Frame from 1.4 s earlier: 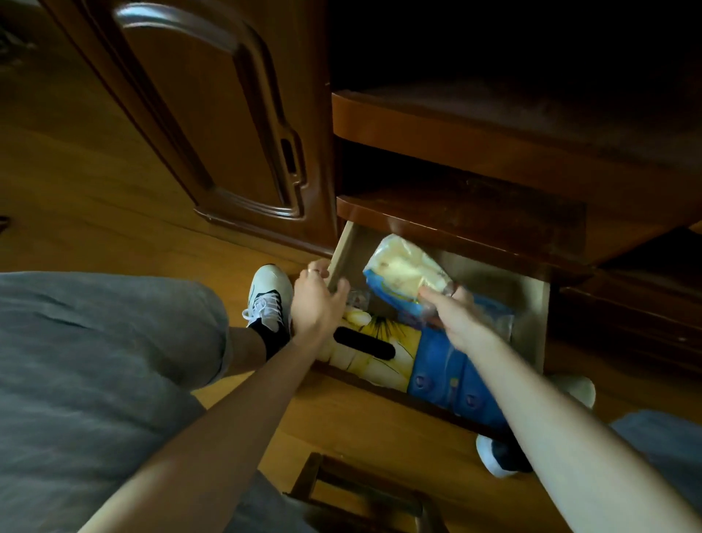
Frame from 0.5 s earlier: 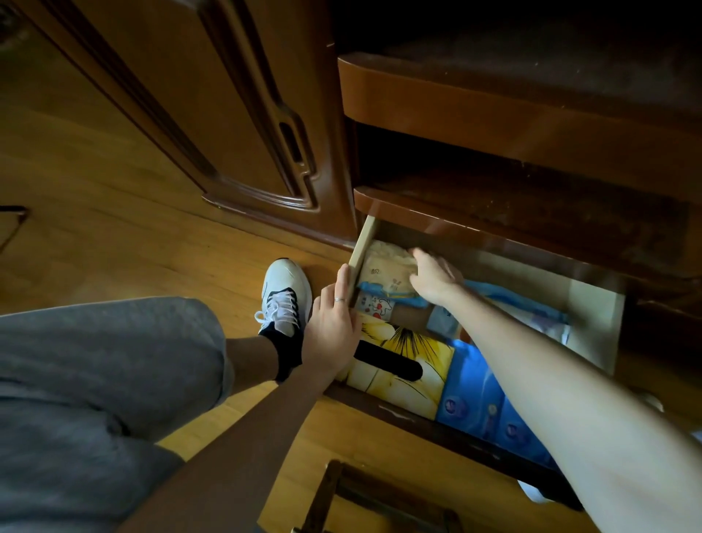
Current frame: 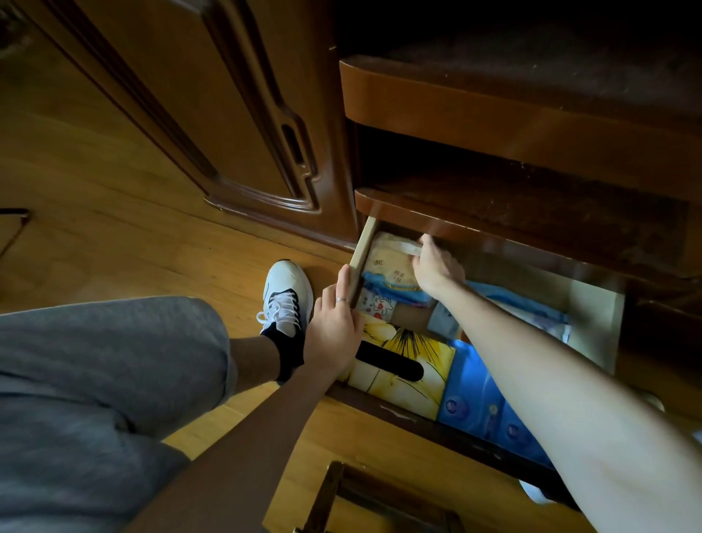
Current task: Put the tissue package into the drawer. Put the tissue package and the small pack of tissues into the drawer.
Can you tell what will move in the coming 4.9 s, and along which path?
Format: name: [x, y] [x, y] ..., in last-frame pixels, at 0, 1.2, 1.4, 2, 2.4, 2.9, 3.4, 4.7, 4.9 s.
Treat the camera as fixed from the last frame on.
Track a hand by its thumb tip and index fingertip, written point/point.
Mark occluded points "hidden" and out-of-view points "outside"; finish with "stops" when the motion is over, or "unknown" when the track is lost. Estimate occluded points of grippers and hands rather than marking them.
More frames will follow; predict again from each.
purple and orange wipes package: hidden hidden hidden hidden hidden hidden [633, 270] [577, 305] [554, 329]
pair of small cream tissue packs: hidden hidden hidden hidden hidden hidden outside [627, 435] [633, 440]

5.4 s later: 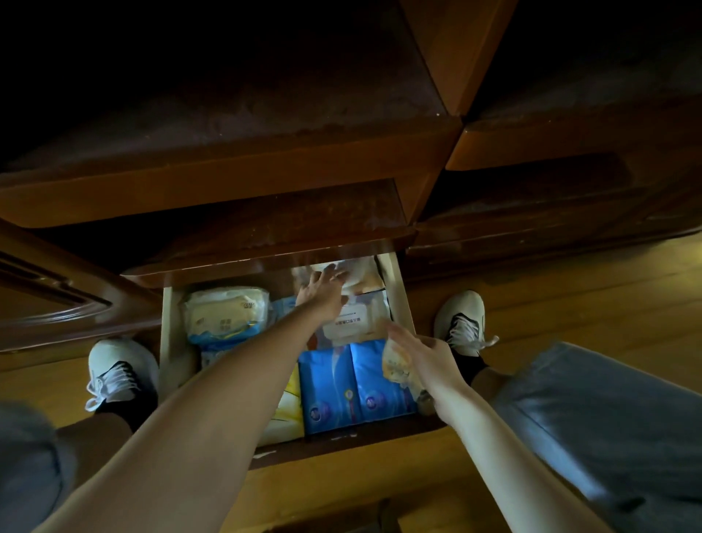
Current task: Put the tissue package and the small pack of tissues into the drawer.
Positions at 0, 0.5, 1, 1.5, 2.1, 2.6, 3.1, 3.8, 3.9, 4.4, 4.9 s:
purple and orange wipes package: [349, 276] [343, 278] [354, 313] [340, 318] stops
pair of small cream tissue packs: [399, 365] [388, 366] [393, 370] [353, 339] [257, 382] [272, 378] [248, 388] [213, 359] [204, 362] [193, 371] [193, 371]
left hand: [347, 296]/[349, 269] [346, 297]/[324, 268] [363, 326]/[350, 294] [327, 304]/[340, 323] [259, 386]/[247, 361] [250, 378]/[257, 363] [234, 372]/[241, 358] [178, 387]/[163, 369] [177, 387]/[163, 371] [177, 392]/[156, 371] unknown
right hand: [388, 322]/[384, 345] [375, 334]/[388, 365] [380, 329]/[375, 349] [357, 307]/[349, 336] [310, 408]/[314, 383] [288, 390]/[289, 339] [250, 379]/[257, 356] [232, 348]/[249, 340] [222, 348]/[246, 340] [218, 352]/[241, 367] [171, 160]/[156, 134]

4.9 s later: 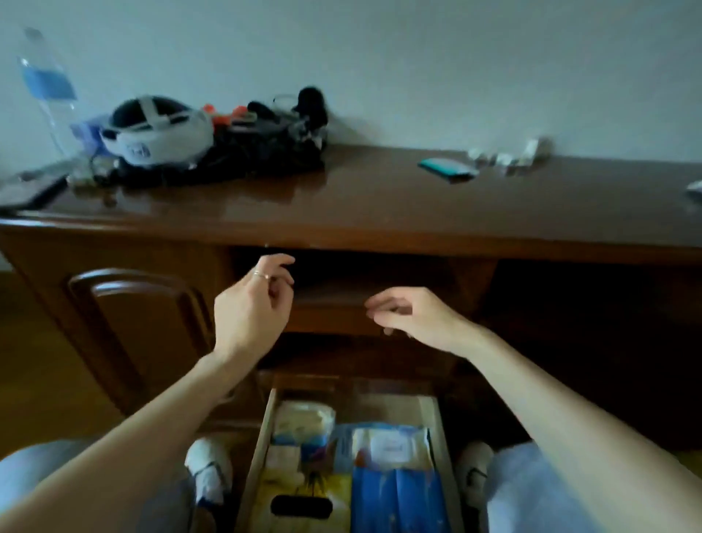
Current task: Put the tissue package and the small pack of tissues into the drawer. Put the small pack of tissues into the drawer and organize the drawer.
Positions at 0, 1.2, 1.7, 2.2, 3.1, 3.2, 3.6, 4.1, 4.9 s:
teal and white wipes packet: [448, 167] [426, 155] [414, 150] [418, 148] [431, 156] [424, 159] [396, 167] [400, 181] [354, 435]
small red-printed tissue pack: [534, 148] [534, 148] [534, 148] [533, 142] [470, 156] [447, 176] [433, 188] hidden hidden
pair of small white-yellow tissue packs: [496, 158] [496, 158] [473, 155] [511, 143] [502, 166] [497, 170] [446, 172] [433, 184] [440, 366]
left hand: [283, 280]/[289, 259] [443, 160]/[442, 160] [444, 159]/[433, 152] [439, 159]/[434, 158] [434, 173]/[429, 169] [423, 177]/[419, 171] [398, 183]/[391, 170] [382, 199]/[391, 179] [352, 441]/[346, 424]
right hand: [374, 315]/[367, 307] [482, 152]/[499, 146] [479, 153]/[471, 151] [503, 147]/[513, 140] [478, 161]/[482, 159] [476, 167]/[488, 161] [421, 167]/[422, 157] [423, 201]/[434, 186] [425, 376]/[427, 362]

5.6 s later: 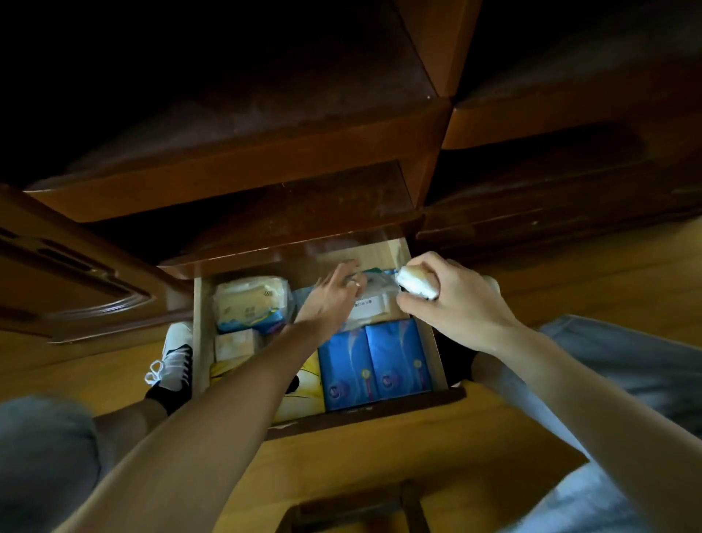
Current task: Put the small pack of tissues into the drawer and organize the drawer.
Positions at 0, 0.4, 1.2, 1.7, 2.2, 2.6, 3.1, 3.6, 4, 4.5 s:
teal and white wipes packet: [367, 285] [371, 297] [375, 298] [369, 304] stops
small red-printed tissue pack: hidden hidden hidden hidden [256, 317] [222, 305] [217, 312] [231, 319] [213, 318] [160, 314]
pair of small white-yellow tissue packs: [417, 281] [431, 269] [420, 270] [387, 264] [300, 297] [296, 236] [273, 301] [285, 278] [290, 267] [231, 293]
left hand: [343, 305]/[354, 289] [366, 313]/[372, 294] [381, 303]/[373, 278] [355, 265]/[362, 282] [257, 270]/[324, 278] [248, 278]/[286, 269] [243, 289]/[297, 286] [231, 297]/[279, 293] [222, 290]/[269, 282] [219, 285]/[257, 274]
right hand: [401, 295]/[406, 271] [414, 285]/[421, 262] [402, 284]/[412, 260] [357, 274]/[375, 252] [275, 268]/[271, 229] [287, 232]/[275, 191] [246, 353]/[252, 245] [247, 328]/[272, 224] [276, 263]/[270, 222] [236, 305]/[230, 276]

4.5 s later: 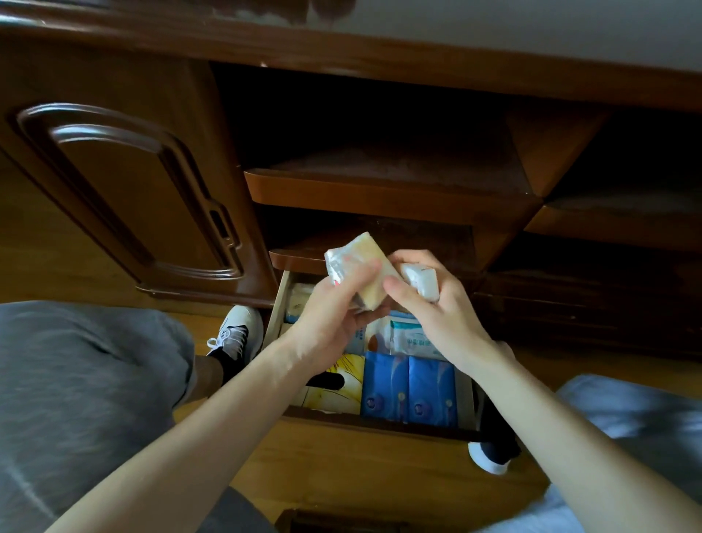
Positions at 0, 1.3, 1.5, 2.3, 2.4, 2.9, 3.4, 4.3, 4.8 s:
small red-printed tissue pack: [342, 269] [343, 287] [340, 280] [362, 334] [372, 335] [328, 342] [330, 341] hidden hidden
pair of small white-yellow tissue packs: [378, 274] [359, 284] [325, 275] [327, 320] [341, 319] [310, 317] [314, 312] [335, 313] [335, 313]
left hand: [377, 265]/[388, 270] [365, 275]/[393, 274] [360, 274]/[376, 266] [293, 311]/[293, 323] [275, 311]/[276, 315] [280, 337]/[280, 328] [291, 331]/[297, 315] [319, 314]/[327, 315] [321, 454]/[318, 403]
right hand: [388, 281]/[384, 262] [388, 281]/[393, 263] [379, 282]/[352, 278] [361, 335]/[378, 325] [370, 335]/[380, 336] [328, 337]/[352, 332] [334, 342]/[352, 336] [396, 338]/[406, 313] [400, 444]/[403, 407]

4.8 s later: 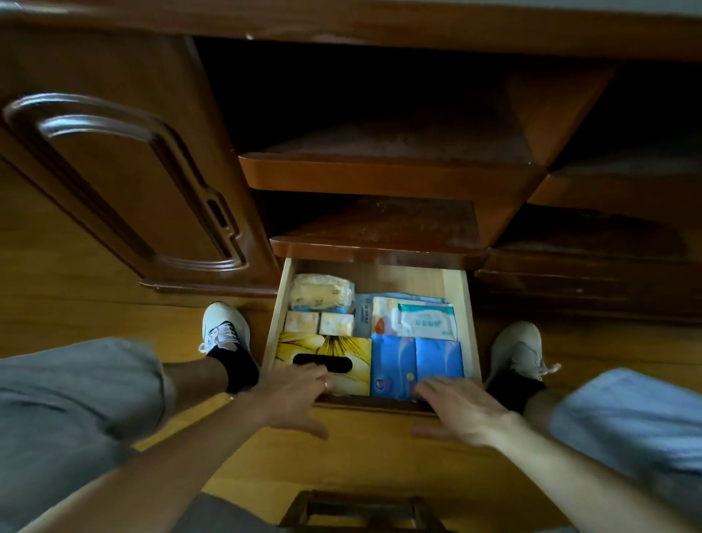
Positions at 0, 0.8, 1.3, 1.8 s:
wooden drawer: [371, 335] [374, 300] [374, 288] [375, 281]
left hand: [333, 435]/[327, 387] [319, 341]/[328, 328] [304, 302]/[279, 312] [285, 286]/[303, 290]
right hand: [410, 423]/[412, 387] [417, 351]/[417, 336] [432, 308]/[488, 311] [450, 281]/[444, 292]

